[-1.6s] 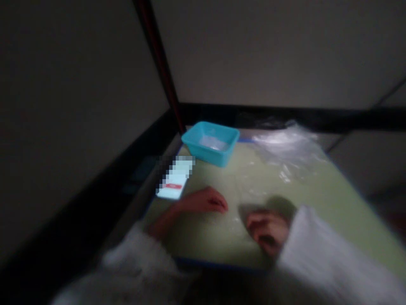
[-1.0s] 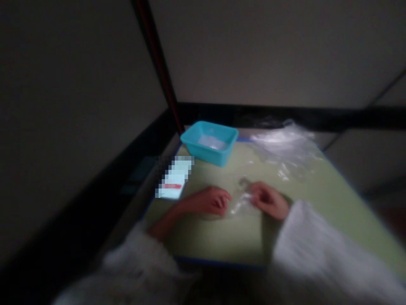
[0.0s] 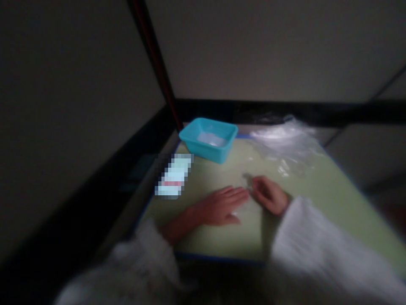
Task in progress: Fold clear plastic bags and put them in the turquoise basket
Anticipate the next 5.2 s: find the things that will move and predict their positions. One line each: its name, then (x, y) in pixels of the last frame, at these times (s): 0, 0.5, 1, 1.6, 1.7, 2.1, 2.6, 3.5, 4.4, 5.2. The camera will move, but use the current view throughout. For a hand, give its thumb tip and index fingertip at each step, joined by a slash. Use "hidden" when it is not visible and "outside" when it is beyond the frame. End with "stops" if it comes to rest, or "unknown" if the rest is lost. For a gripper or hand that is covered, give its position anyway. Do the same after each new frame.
left hand: (241, 225)/(250, 199) (230, 210)/(238, 186) (223, 223)/(234, 187) (228, 218)/(239, 193) (231, 218)/(241, 195) (235, 212)/(241, 199) (235, 203)/(237, 186) (234, 203)/(237, 187) (235, 203)/(237, 187) (234, 196)/(236, 177)
right hand: (254, 192)/(253, 186) (249, 217)/(241, 214) (251, 226)/(242, 219) (250, 225)/(246, 223) (252, 225)/(246, 222) (250, 172)/(248, 164) (249, 169)/(246, 163) (248, 170)/(245, 165) (257, 184)/(251, 182) (249, 206)/(244, 178)

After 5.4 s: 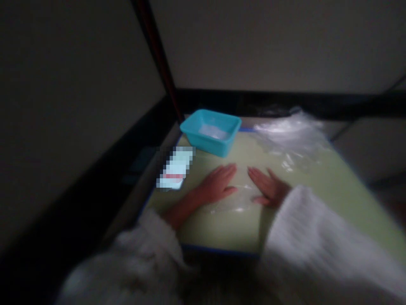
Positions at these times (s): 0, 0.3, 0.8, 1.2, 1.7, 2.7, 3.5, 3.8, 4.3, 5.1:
clear plastic bag: (239, 187) (240, 187) (241, 188) (243, 188) (243, 189) (244, 193) (238, 193) (238, 192) (236, 193) (234, 195)
left hand: (236, 190)/(238, 171) (236, 190)/(238, 171) (232, 190)/(240, 181) (235, 198)/(244, 193) (242, 214)/(252, 209) (234, 205)/(242, 206) (227, 176)/(231, 164) (224, 172)/(228, 161) (228, 174)/(231, 166) (232, 170)/(235, 167)
right hand: (253, 202)/(248, 174) (258, 204)/(252, 175) (267, 176)/(258, 164) (263, 172)/(256, 161) (254, 173)/(247, 160) (272, 179)/(259, 170) (260, 178)/(254, 163) (260, 177)/(256, 164) (251, 191)/(241, 177) (247, 194)/(238, 182)

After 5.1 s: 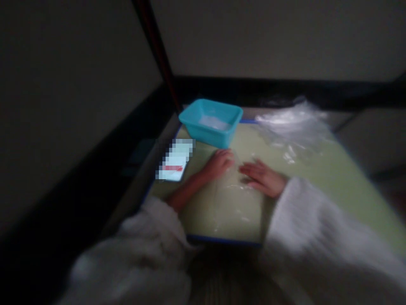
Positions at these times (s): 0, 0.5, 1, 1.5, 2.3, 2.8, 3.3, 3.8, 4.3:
left hand: (232, 162)/(235, 159) (232, 159)/(237, 151) (234, 153)/(238, 152) (242, 156)/(246, 152) (246, 175)/(246, 160) (232, 160)/(235, 152) (228, 171)/(233, 160) (225, 180)/(229, 162) (235, 196)/(243, 172)
right hand: (247, 185)/(239, 174) (248, 184)/(239, 175) (249, 178)/(241, 171) (241, 164)/(243, 148) (254, 153)/(258, 145) (258, 165)/(256, 157) (256, 186)/(248, 168) (261, 230)/(244, 189) (257, 237)/(240, 200)

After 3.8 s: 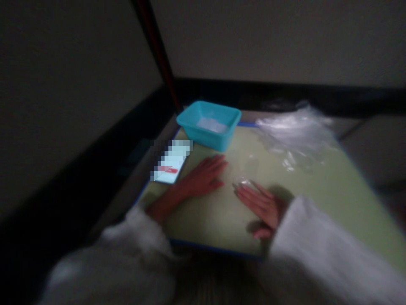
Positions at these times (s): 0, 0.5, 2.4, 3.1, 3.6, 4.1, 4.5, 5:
clear plastic bag: (233, 191) (232, 191) (239, 187) (239, 185) (237, 184) (238, 180) stops
left hand: (221, 184)/(227, 166) (230, 202)/(240, 177) (223, 197)/(231, 197) (221, 206)/(233, 209) (221, 190)/(234, 196) (224, 164)/(233, 162) (220, 162)/(225, 162) (220, 190)/(226, 163)
right hand: (254, 240)/(240, 196) (249, 248)/(234, 207) (271, 220)/(262, 213) (257, 216)/(242, 206) (256, 208)/(244, 209) (254, 180)/(249, 188) (256, 181)/(254, 185) (255, 181)/(253, 185)

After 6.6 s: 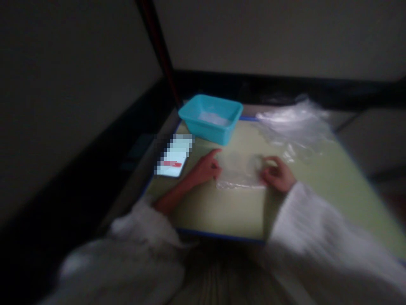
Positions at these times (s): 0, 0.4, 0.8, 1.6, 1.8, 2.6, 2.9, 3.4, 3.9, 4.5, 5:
left hand: (220, 171)/(221, 150) (218, 175)/(212, 153) (221, 187)/(217, 158) (226, 175)/(229, 166) (234, 183)/(236, 171) (233, 187)/(233, 165) (230, 185)/(230, 163) (229, 190)/(226, 164) (223, 200)/(222, 162) (239, 191)/(238, 169) (221, 203)/(230, 171)
right hand: (261, 174)/(265, 162) (261, 175)/(266, 162) (261, 174)/(265, 163) (260, 175)/(254, 170) (253, 180)/(245, 168) (251, 186)/(251, 164) (251, 186)/(254, 163) (251, 186)/(257, 162) (250, 193)/(258, 162) (243, 190)/(244, 166) (266, 194)/(258, 181)

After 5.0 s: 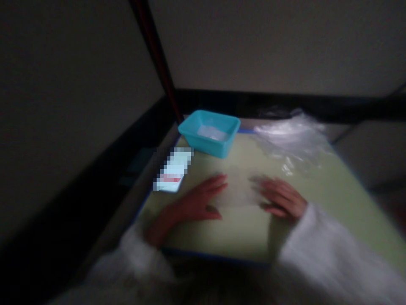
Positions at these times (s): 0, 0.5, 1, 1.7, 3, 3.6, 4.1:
clear plastic bag: (240, 187) (242, 186) (242, 185) (246, 194) (239, 195) (240, 196) (236, 194)
left hand: (221, 219)/(229, 185) (216, 218)/(225, 195) (218, 214)/(225, 194) (220, 202)/(229, 200) (209, 169)/(204, 154) (209, 171)/(210, 163) (212, 173)/(214, 169)
right hand: (266, 209)/(257, 195) (268, 209)/(261, 208) (268, 204)/(259, 203) (276, 202)/(271, 203) unknown

